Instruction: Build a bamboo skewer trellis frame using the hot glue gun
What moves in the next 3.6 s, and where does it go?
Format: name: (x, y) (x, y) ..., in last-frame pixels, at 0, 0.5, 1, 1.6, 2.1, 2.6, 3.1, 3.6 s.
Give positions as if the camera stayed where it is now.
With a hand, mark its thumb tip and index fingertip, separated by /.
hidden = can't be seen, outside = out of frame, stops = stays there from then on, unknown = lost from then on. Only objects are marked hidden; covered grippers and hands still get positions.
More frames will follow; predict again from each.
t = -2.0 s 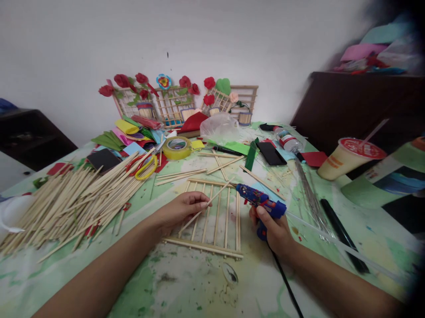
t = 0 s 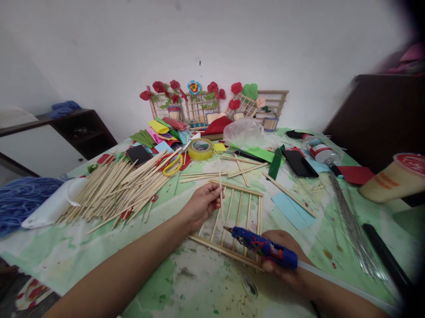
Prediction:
blue hot glue gun: (263, 247) (262, 247) (263, 243) (263, 247) (263, 245) (263, 243) (264, 240) (310, 202)
single bamboo skewer: (221, 198) (221, 198) (223, 198) (223, 199) (225, 199) (227, 199) (227, 199) (225, 182)
left hand: (226, 189)/(222, 192) (226, 189)/(222, 192) (228, 191)/(224, 194) (227, 192)/(224, 194) (230, 195)/(227, 197) (232, 198)/(228, 198) (231, 196)/(227, 197) (224, 184)/(230, 184)
right hand: (262, 265)/(270, 265) (261, 265)/(271, 263) (259, 258)/(271, 260) (258, 266)/(271, 265) (257, 261)/(273, 263) (257, 259)/(273, 263) (260, 253)/(273, 260) (312, 202)/(295, 214)

